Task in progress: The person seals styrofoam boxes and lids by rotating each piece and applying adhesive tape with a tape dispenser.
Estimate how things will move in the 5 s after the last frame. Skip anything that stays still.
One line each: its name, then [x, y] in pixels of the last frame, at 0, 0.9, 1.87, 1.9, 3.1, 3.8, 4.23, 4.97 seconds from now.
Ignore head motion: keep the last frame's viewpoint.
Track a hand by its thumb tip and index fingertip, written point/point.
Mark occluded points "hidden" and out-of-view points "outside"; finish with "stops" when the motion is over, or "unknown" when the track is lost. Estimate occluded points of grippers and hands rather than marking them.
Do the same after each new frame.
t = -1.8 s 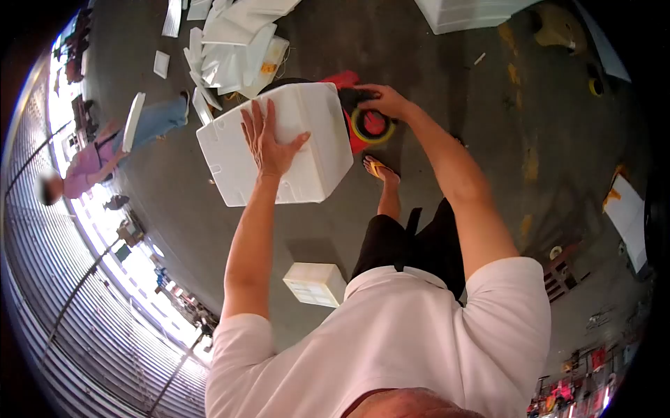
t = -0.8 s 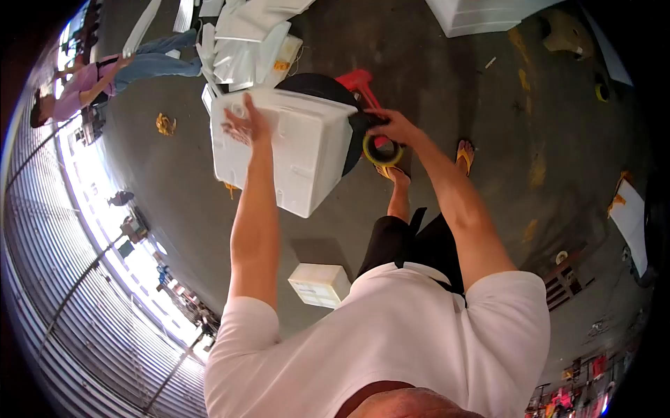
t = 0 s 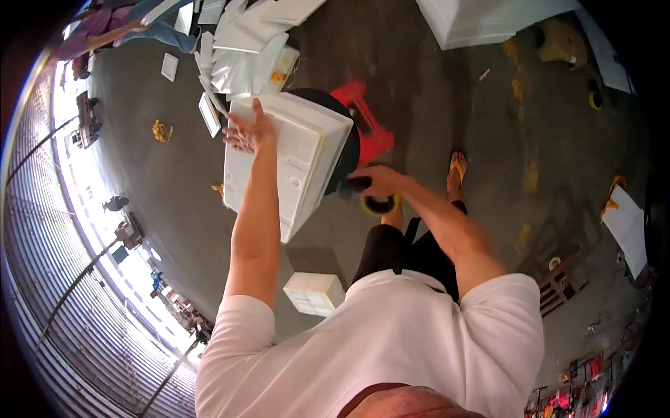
white styrofoam box with taped lid: [287, 159] [260, 179] [291, 135] [294, 136] [224, 186] [247, 162] [248, 168] [277, 187]
yellow and black tape dispenser: [375, 195] [367, 134] [247, 220] [254, 222] [373, 196] [360, 118] [357, 136] [383, 179]
left hand: [258, 99]/[224, 116] [216, 133]/[217, 131] [244, 173]/[255, 164] [246, 171]/[258, 163] [233, 146]/[195, 125] [268, 178]/[265, 144] [256, 154]/[244, 128] [219, 142]/[205, 147]
right hand: [360, 194]/[349, 174] [376, 122]/[375, 114] [240, 229]/[237, 198] [247, 225]/[242, 199] [388, 185]/[379, 174] [345, 108]/[340, 94] [345, 134]/[335, 119] [373, 176]/[360, 158]

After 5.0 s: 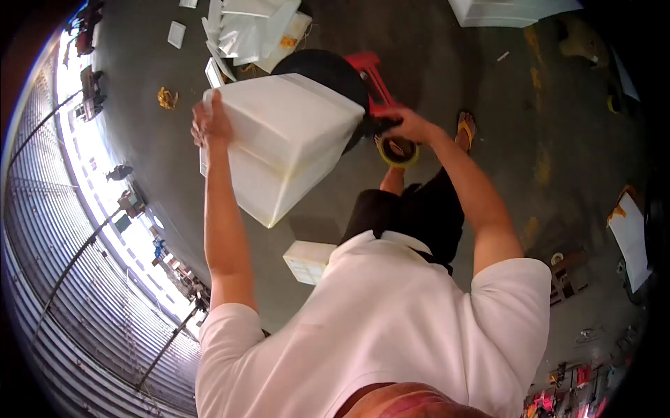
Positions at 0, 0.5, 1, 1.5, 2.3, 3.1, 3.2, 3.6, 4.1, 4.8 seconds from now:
white styrofoam box with taped lid: [281, 144] [300, 115] [276, 102] [259, 117] [231, 129] [269, 150] [271, 152] [253, 141] [252, 108] [220, 128]
yellow and black tape dispenser: [394, 143] [403, 117] [355, 73] [362, 138] [340, 88] [377, 164] [363, 136] [385, 110] [323, 178] [303, 77]
left hand: [221, 95]/[207, 102] [269, 81]/[255, 56] [262, 66]/[244, 34] [201, 70]/[178, 74] [254, 106]/[237, 74] [221, 95]/[203, 98] [207, 96]/[185, 104] [305, 119]/[289, 82] [215, 52]/[195, 57] [159, 156]/[169, 158]
right hand: [383, 139]/[371, 120] [395, 114]/[383, 95] [351, 74]/[346, 59] [353, 130]/[345, 110] [320, 83]/[310, 68] [365, 160]/[351, 134] [351, 125]/[338, 102] [370, 99]/[352, 79] [312, 184]/[303, 156] [302, 60]/[303, 55]

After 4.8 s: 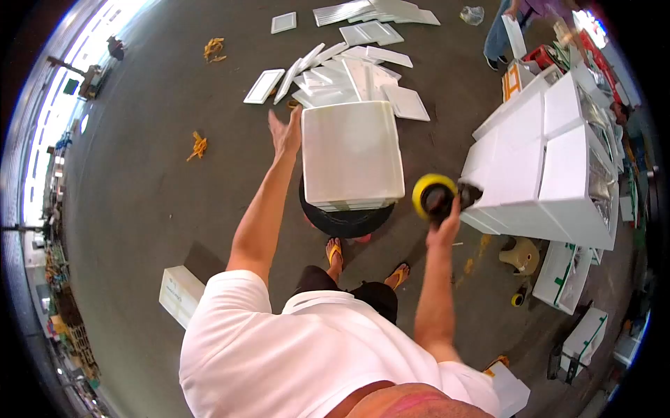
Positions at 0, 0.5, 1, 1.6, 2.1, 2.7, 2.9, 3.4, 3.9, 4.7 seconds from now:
white styrofoam box with taped lid: [352, 155] [326, 167] [339, 174] [384, 187] [369, 191] [358, 196] [391, 200] [377, 186] [359, 183] [372, 190]
yellow and black tape dispenser: [441, 198] [390, 141] [406, 228] [411, 230] [398, 251] [406, 258] [414, 225] [412, 214] [386, 263] [411, 226]
left hand: [298, 107]/[274, 111] [290, 141]/[297, 140] [322, 228]/[303, 203] [385, 227]/[399, 220] [395, 148]/[384, 138] [380, 134]/[359, 121] [402, 191]/[410, 164] [409, 154]/[404, 123] [381, 151]/[372, 123] [391, 212]/[404, 177]
right hand: [458, 197]/[446, 189] [412, 130]/[396, 125] [427, 222]/[414, 217] [414, 219]/[414, 209] [398, 241]/[401, 228] [406, 250]/[408, 236] [418, 216]/[421, 204] [416, 205]/[419, 194] [387, 254]/[389, 240] [421, 220]/[422, 214]

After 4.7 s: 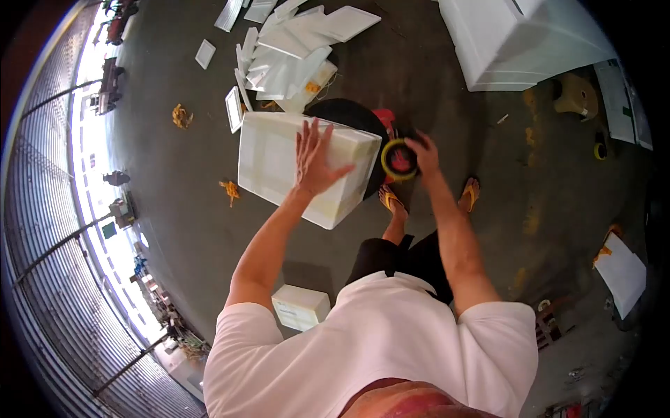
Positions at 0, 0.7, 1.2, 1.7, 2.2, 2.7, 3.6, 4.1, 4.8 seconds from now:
white styrofoam box with taped lid: [306, 165] [311, 168] [324, 162] [323, 151] [299, 157] [294, 154] [271, 176] [279, 172] [234, 243]
yellow and black tape dispenser: [401, 154] [394, 159] [412, 231] [411, 155] [341, 117] [380, 222] [402, 168] [335, 152] [214, 216]
left hand: [350, 166]/[330, 124] [322, 114]/[279, 103] [327, 116]/[296, 104] [359, 188]/[363, 146] [325, 148]/[300, 122] [309, 125]/[276, 116] [258, 166]/[250, 159] [227, 179]/[240, 175] [237, 266]/[241, 263]
right hand: [406, 142]/[408, 131] [387, 145]/[381, 126] [408, 220]/[402, 198] [404, 145]/[395, 129] [331, 103]/[332, 92] [374, 215]/[369, 194] [414, 161]/[404, 152] [333, 140]/[334, 136] [200, 212]/[210, 209]

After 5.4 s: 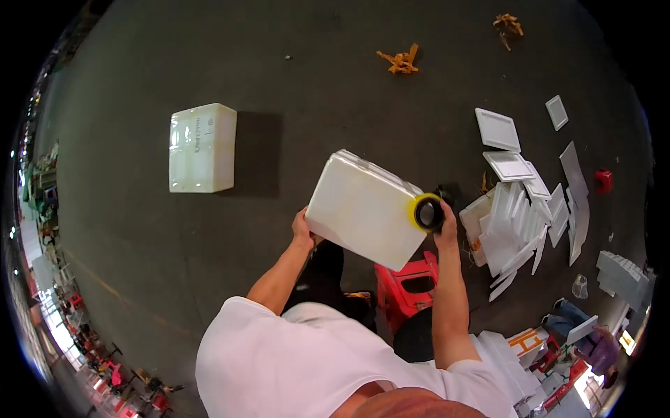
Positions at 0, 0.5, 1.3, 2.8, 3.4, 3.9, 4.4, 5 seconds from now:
white styrofoam box with taped lid: [368, 209] [346, 130] [356, 146] stops
yellow and black tape dispenser: [430, 210] [375, 107] [373, 383] outside outside [459, 395] outside [432, 416]
foil-lined styrofoam box: hidden hidden outside outside outside [461, 379] [452, 385] [457, 377]
white styrofoam lid: hidden hidden hidden [539, 309] [539, 309] [539, 309] [539, 309] [440, 406]
left hand: [307, 207]/[315, 205] [307, 150]/[312, 151] [384, 288]/[382, 286] outside outside [444, 364]/[457, 352] [468, 369]/[466, 356] [430, 401]/[435, 388]
right hand: [443, 201]/[433, 196] [381, 99]/[377, 102] [380, 391]/[377, 382] outside outside [465, 399]/[466, 394] outside/[425, 417] outside/[439, 413]

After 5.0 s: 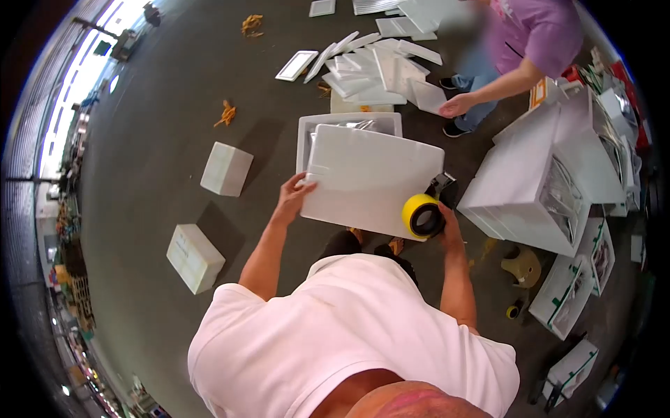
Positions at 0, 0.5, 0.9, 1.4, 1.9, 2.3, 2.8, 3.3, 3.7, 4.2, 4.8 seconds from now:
yellow and black tape dispenser: [427, 211] [471, 275] [452, 272] [390, 169] [388, 170] [401, 178] [434, 206] [422, 208] [420, 206] [410, 151] [410, 214]
foil-lined styrofoam box: [349, 134] [349, 134] [349, 134] [349, 134] [349, 134] [346, 148] [374, 158] [372, 154] [374, 154] [362, 162] [362, 168]
white styrofoam lid: [372, 181] [449, 203] [421, 199] [343, 147] [343, 146] [347, 142] [375, 155] [374, 152] [375, 151] [362, 153] [363, 160]
left hand: [312, 183]/[307, 172] [330, 169]/[341, 137] [314, 130]/[320, 123] [309, 165]/[296, 156] [308, 165]/[289, 153] [361, 186]/[372, 149] [386, 190]/[406, 171] [387, 187]/[405, 169] [393, 185]/[406, 168] [385, 168]/[390, 150] [394, 135]/[381, 119]
right hand: [441, 204]/[435, 199] [486, 277]/[481, 264] [469, 270]/[469, 259] [394, 159]/[397, 160] [396, 165]/[398, 167] [410, 172]/[407, 171] [447, 205]/[450, 200] [433, 201]/[433, 193] [422, 193]/[420, 182] [413, 138]/[414, 130] [414, 206]/[418, 193]

